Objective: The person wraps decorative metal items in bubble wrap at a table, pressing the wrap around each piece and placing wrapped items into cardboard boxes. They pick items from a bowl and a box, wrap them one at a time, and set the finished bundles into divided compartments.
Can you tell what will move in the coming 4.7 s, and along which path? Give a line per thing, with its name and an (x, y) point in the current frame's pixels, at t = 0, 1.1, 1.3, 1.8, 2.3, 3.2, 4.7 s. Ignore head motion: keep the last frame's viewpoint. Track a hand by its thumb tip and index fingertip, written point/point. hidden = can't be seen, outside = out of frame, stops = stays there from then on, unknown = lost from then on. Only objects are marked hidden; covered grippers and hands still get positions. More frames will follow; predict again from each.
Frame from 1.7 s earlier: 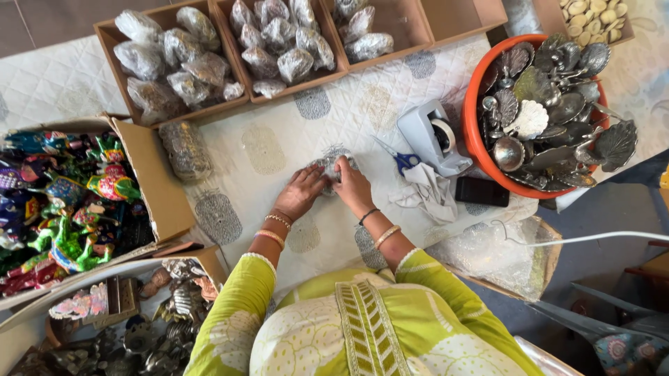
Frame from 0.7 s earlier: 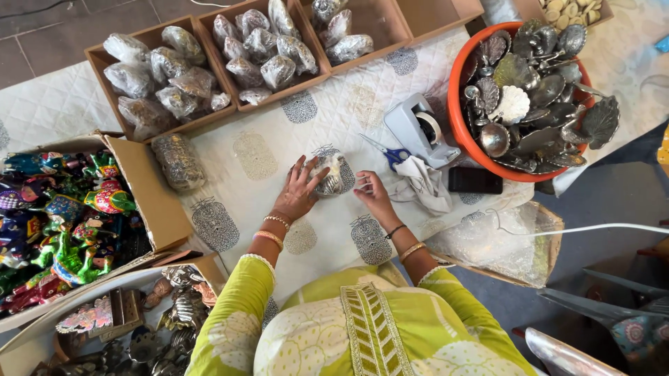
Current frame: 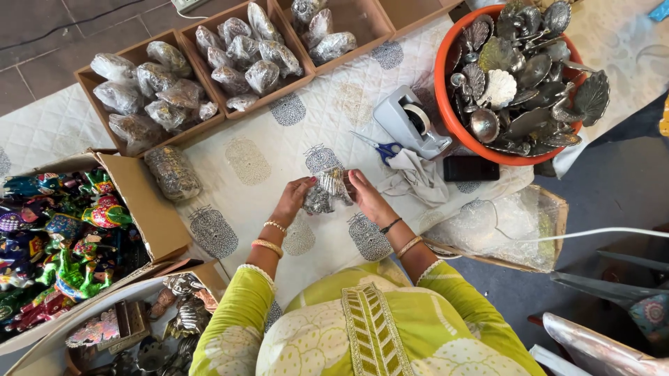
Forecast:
bubble-wrapped metal figurine: (328, 190) (343, 209) (341, 175) (325, 24) outside outside outside
left hand: (313, 180)/(317, 182) (353, 205)/(353, 183) (349, 169)/(344, 153) (322, 11)/(298, 4) outside outside (290, 13)/outside
right hand: (349, 173)/(342, 176) (352, 192)/(342, 188) (387, 170)/(373, 164) (376, 203)/(374, 192) (366, 213)/(365, 202) (363, 215)/(364, 204) (375, 200)/(374, 190)

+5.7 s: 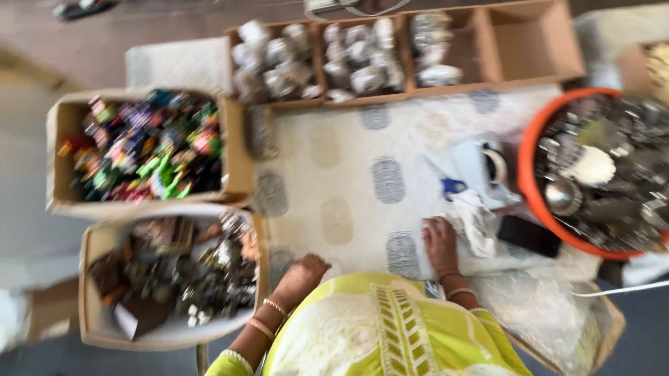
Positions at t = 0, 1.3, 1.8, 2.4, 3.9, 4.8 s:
metal lion figurine: hidden (237, 236) (237, 236) (238, 238) (328, 244) (429, 231)
white wiping cloth: (474, 220) (474, 220) (474, 220) (474, 220) (497, 233) (428, 200)
left hand: (320, 275)/(328, 268) (191, 236)/(188, 236) (219, 257)/(206, 234) (242, 253)/(240, 229) (311, 218)/(330, 225) (434, 203)/(439, 200)
right hand: (424, 230)/(425, 221) (430, 230)/(431, 218) (430, 229)/(431, 217) (431, 230)/(433, 218) (467, 235)/(475, 220) (445, 204)/(434, 196)

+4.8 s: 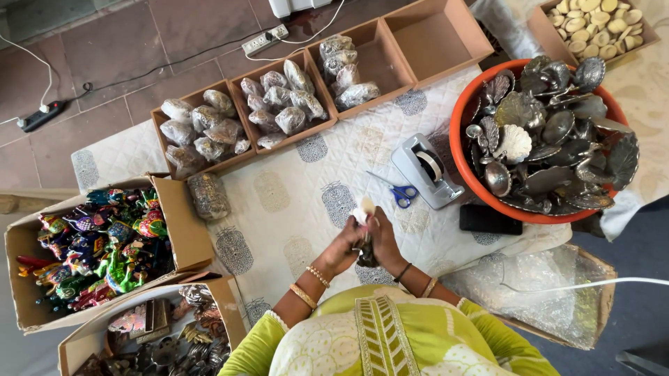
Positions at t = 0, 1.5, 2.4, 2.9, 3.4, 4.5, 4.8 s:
metal lion figurine: (365, 247) (373, 222) (317, 212) (315, 203) (321, 206) (333, 204) (333, 204)
white wiping cloth: (363, 214) (379, 238) (412, 213) (425, 222) stops
clear bubble wrap sheet: (528, 290) (528, 290) (528, 290) (528, 290) (528, 290) (528, 290) (520, 267)
left hand: (358, 220)/(366, 213) (377, 237)/(360, 214) (317, 218)/(307, 199) (310, 206)/(300, 195) (309, 214)/(302, 207) (347, 227)/(351, 224) (355, 231)/(359, 228)
right hand: (368, 217)/(361, 211) (394, 224)/(374, 220) (402, 229)/(421, 209) (423, 256)/(435, 239) (475, 294)/(484, 286) (526, 288)/(563, 311) (499, 263)/(513, 272)

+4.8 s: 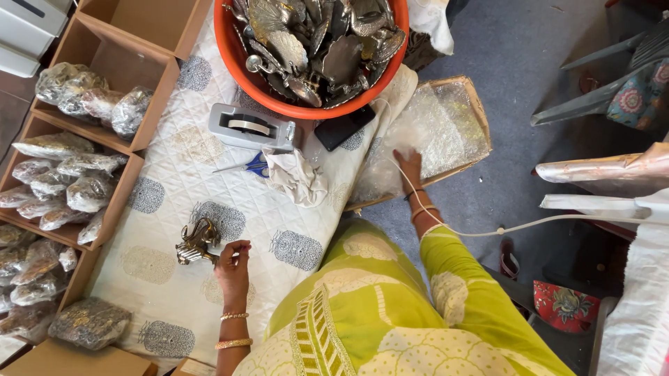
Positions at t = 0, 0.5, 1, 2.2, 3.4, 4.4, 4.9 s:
clear bubble wrap sheet: (410, 141) (402, 149) (419, 155) (381, 191) (269, 255) (265, 267) (238, 258)
left hand: (245, 247)/(246, 242) (252, 250)/(253, 246) (350, 237)/(353, 231) (346, 256)/(325, 205) (221, 266)/(229, 255) (239, 263)/(229, 257) (219, 292)/(215, 291)
right hand: (393, 152)/(410, 147) (433, 152)/(420, 146) (446, 167)/(452, 164) (367, 227)/(362, 214) (366, 181)/(375, 157) (288, 258)/(282, 226) (235, 218)/(242, 207)

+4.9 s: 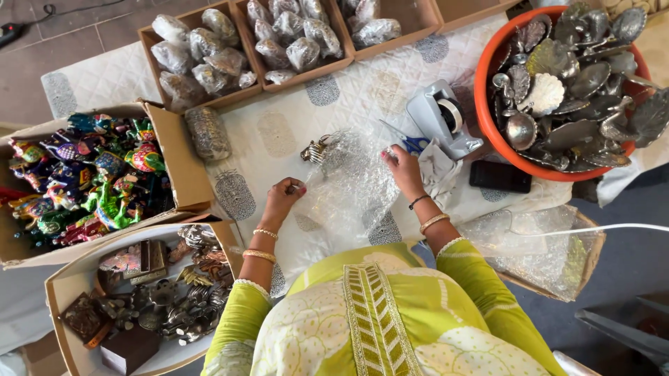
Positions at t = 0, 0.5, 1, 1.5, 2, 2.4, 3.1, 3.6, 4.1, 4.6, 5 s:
clear bubble wrap sheet: (350, 183) (356, 183) (359, 177) (356, 201) (357, 202) (340, 203) (340, 181) (333, 182) (342, 179) (343, 182) (340, 188)
left hand: (306, 191)/(303, 188) (311, 185)/(305, 183) (288, 182)/(280, 181) (338, 224)/(333, 200) (294, 182)/(299, 183) (295, 182)/(302, 180) (276, 173)/(263, 158) (249, 174)/(257, 176) (333, 186)/(328, 162) (327, 174)/(317, 160) (326, 191)/(321, 161)
right hand: (381, 155)/(389, 153) (339, 206)/(344, 179) (432, 161)/(439, 157) (424, 190)/(419, 165) (434, 185)/(433, 181) (371, 212)/(365, 183) (397, 132)/(401, 130) (404, 122)/(409, 127) (403, 123)/(411, 125) (411, 127)/(412, 134) (415, 123)/(401, 134)

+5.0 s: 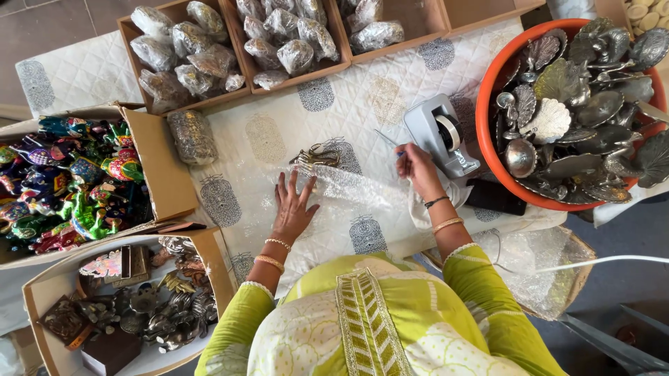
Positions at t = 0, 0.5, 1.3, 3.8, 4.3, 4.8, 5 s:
metal lion figurine: (316, 159) (312, 165) (401, 134) hidden (179, 267) stops
clear bubble wrap sheet: (332, 207) (316, 219) (314, 196) (323, 191) stops
leaf-shaped metal pedestal dish: (649, 160) (649, 160) (649, 160) (666, 150) (614, 152) (351, 161) (325, 174)
left hand: (317, 207)/(314, 177) (318, 218)/(313, 193) (345, 185)/(334, 153) (176, 240)/(179, 214) (324, 205)/(325, 190) (338, 187)/(340, 170) (324, 176)/(327, 172)
right hand: (414, 143)/(399, 152) (321, 179)/(319, 149) (407, 151)/(413, 133) outside (619, 173)/(647, 179) (366, 157)/(366, 150) (336, 169)/(332, 158)

